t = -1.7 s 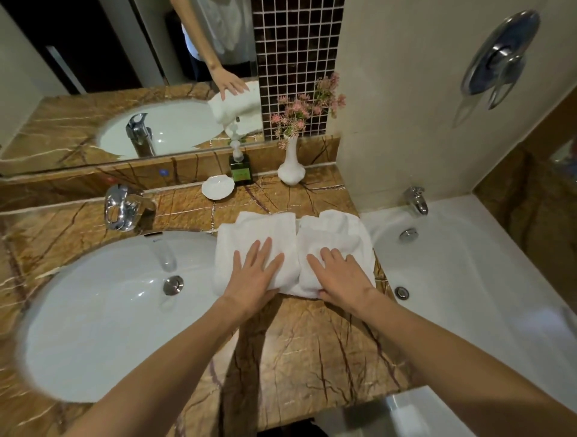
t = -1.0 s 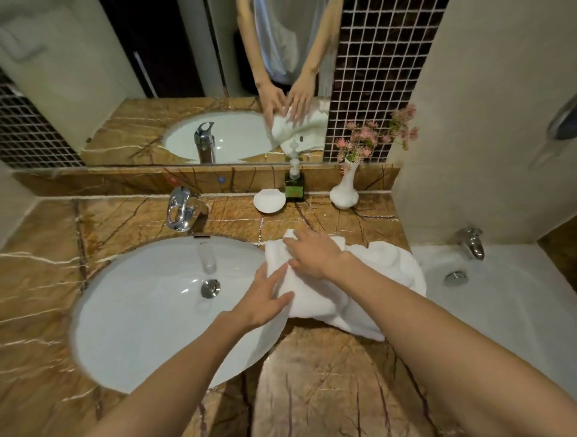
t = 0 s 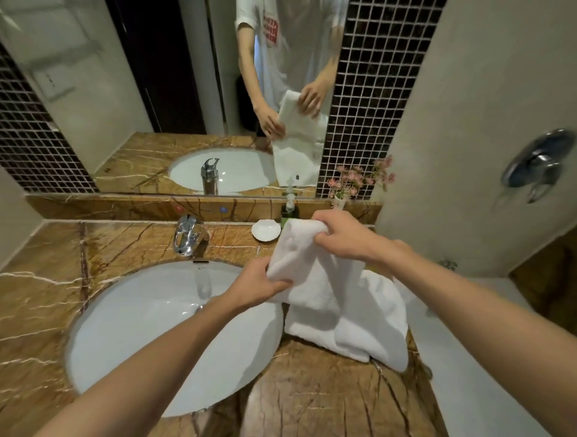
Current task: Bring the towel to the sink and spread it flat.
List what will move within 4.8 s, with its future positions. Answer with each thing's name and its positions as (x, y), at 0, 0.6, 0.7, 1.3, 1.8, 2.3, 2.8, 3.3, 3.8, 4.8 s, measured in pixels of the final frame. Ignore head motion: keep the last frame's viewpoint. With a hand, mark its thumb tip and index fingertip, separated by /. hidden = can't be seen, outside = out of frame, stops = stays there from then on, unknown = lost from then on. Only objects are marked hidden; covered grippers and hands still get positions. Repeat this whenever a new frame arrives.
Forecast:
white hand towel: (314, 268) (294, 264) (287, 264) (203, 282) (78, 309) (61, 347) (48, 380) (74, 363) (75, 360) (102, 426)
left hand: (292, 283)/(289, 268) (308, 215)/(330, 198) (306, 218)/(323, 199) (192, 216)/(189, 231) outside outside outside outside outside outside/(12, 397)
right hand: (319, 235)/(317, 236) (305, 194)/(302, 205) (297, 194)/(296, 203) (252, 209)/(241, 214) (173, 249)/(175, 265) (135, 302)/(144, 299) (146, 342)/(171, 336) (174, 367)/(179, 352) (190, 332)/(177, 326) outside

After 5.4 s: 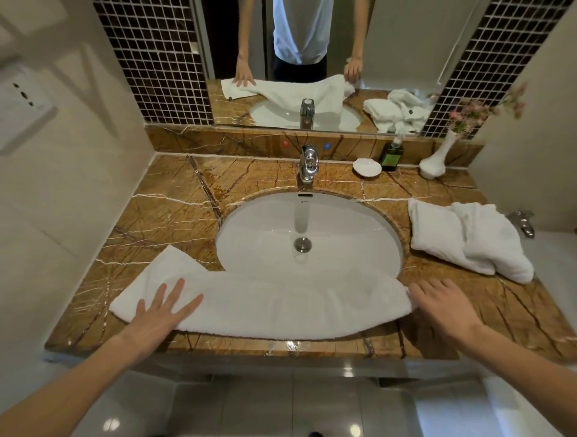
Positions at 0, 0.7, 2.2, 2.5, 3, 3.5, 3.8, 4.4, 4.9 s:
white hand towel: (275, 305) (280, 306) (290, 310) (284, 311) (282, 320) (283, 319) (284, 320) (284, 318) (288, 315)
left hand: (158, 326)/(200, 291) (180, 318)/(196, 285) (195, 264)/(200, 258) (219, 271)/(220, 265) (205, 304)/(184, 289) (186, 296)/(178, 291) (185, 283)/(186, 279) (175, 280)/(170, 278) (194, 267)/(193, 245)
right hand: (441, 329)/(424, 307) (416, 333)/(408, 319) (372, 276)/(374, 275) (345, 276)/(347, 281) (355, 282)/(360, 277) (363, 282)/(379, 278) (370, 284)/(380, 278) (371, 278)/(384, 274) (381, 275)/(383, 266)

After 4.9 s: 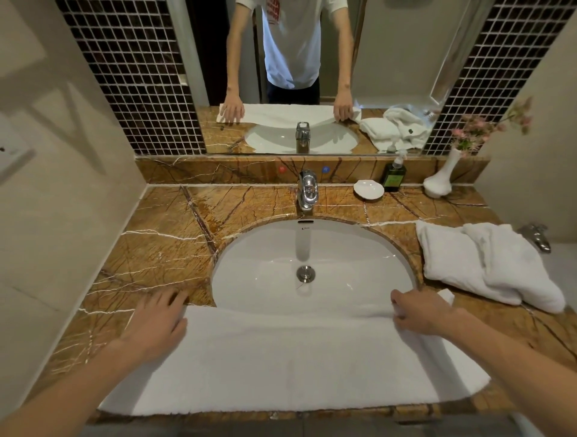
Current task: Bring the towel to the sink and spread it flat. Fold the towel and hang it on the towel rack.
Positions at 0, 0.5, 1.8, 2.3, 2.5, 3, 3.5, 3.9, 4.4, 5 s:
white hand towel: (293, 362) (272, 343) stops
white hand towel: (516, 263) (516, 263) (516, 263) (516, 263) (516, 263) (512, 268) (515, 236) (524, 241) (411, 250) (348, 283)
left hand: (186, 315)/(185, 288) (224, 360)/(213, 318) (422, 288)/(418, 248) (495, 282)/(489, 246) (494, 277)/(488, 240) (541, 240)/(525, 244) (568, 206)/(567, 221) (572, 180)/(568, 202) (476, 151)/(445, 159) (398, 259)/(385, 259)
right hand: (395, 313)/(395, 301) (366, 366)/(362, 329) (485, 281)/(489, 253) (499, 249)/(475, 227) (500, 239)/(484, 231) (552, 236)/(538, 224) outside outside (516, 199)/(496, 205) (442, 202)/(418, 207)

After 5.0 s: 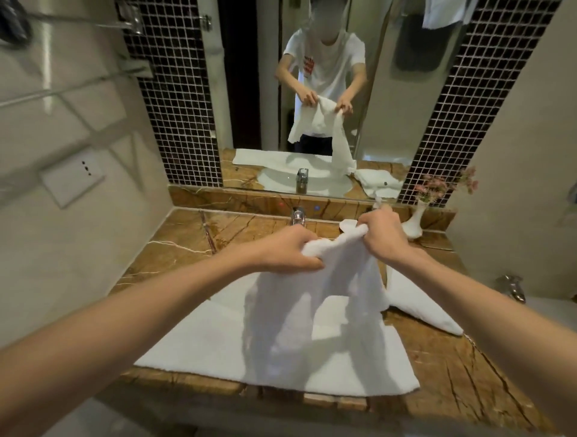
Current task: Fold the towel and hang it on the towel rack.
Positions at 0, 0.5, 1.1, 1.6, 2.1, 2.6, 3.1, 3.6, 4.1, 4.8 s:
white hand towel: (311, 293) (318, 298) (309, 283) (307, 281) (283, 263) (262, 255) (278, 257) (280, 272) (277, 285) (275, 281)
left hand: (322, 263)/(314, 262) (344, 263)/(332, 269) (316, 227)/(313, 171) (310, 223)/(316, 212) (280, 200)/(267, 204) (271, 202)/(254, 204) (233, 243)/(234, 221) (215, 255)/(217, 247) (184, 255)/(185, 257) (186, 257)/(176, 262)
right hand: (372, 235)/(355, 237) (323, 226)/(316, 220) (301, 226)/(305, 225) (309, 209)/(310, 202) (294, 252)/(300, 245) (304, 250)/(297, 254) (333, 234)/(336, 231) (347, 267)/(352, 263) (353, 278)/(346, 271) (380, 277)/(370, 269)

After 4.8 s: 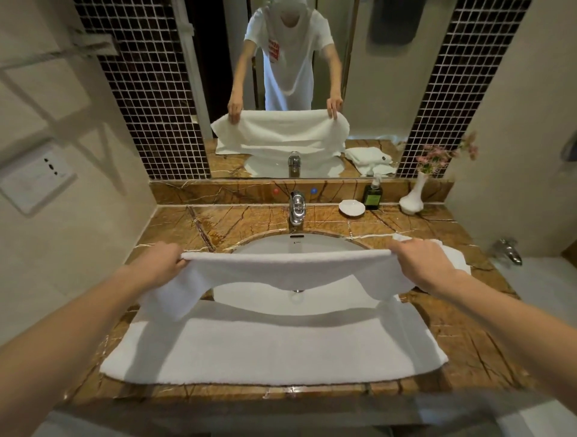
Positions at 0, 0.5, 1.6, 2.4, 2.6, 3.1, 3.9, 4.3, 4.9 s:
white hand towel: (287, 272) (283, 317) (278, 338) (381, 319) stops
white hand towel: (448, 257) (448, 257) (448, 257) (448, 257) (448, 257) (448, 257) (448, 257) (452, 252) (482, 237)
left hand: (185, 257)/(174, 263) (182, 325)/(187, 305) (141, 349)/(165, 315) (211, 348)/(200, 316) (210, 347)/(200, 315) (258, 301)/(256, 272) (424, 259)/(407, 250) (430, 248)/(417, 249) (465, 218)/(472, 215)
right hand: (401, 255)/(389, 247) (412, 317)/(394, 303) (425, 355)/(417, 338) (388, 357)/(382, 323) (383, 354)/(382, 322) (392, 316)/(390, 289) (469, 279)/(458, 254) (449, 267)/(443, 254) (466, 213)/(464, 213)

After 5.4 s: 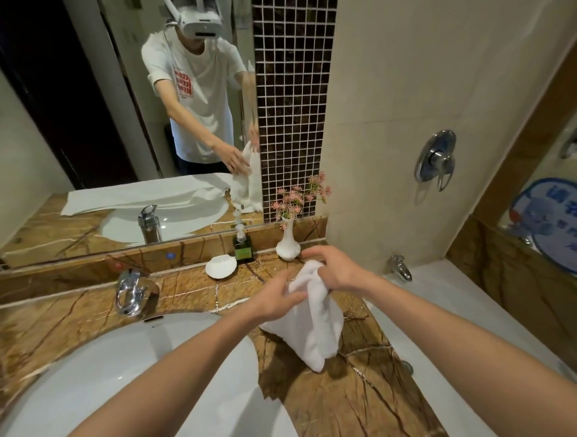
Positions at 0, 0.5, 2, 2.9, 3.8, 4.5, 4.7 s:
white hand towel: (311, 317) (287, 291) (91, 412) outside outside outside outside
left hand: (306, 292)/(301, 274) (270, 253)/(273, 260) outside outside outside outside outside
right hand: (325, 270)/(305, 252) (337, 280)/(332, 282) (241, 342)/(232, 351) (202, 360)/(176, 380) outside/(225, 436) outside outside

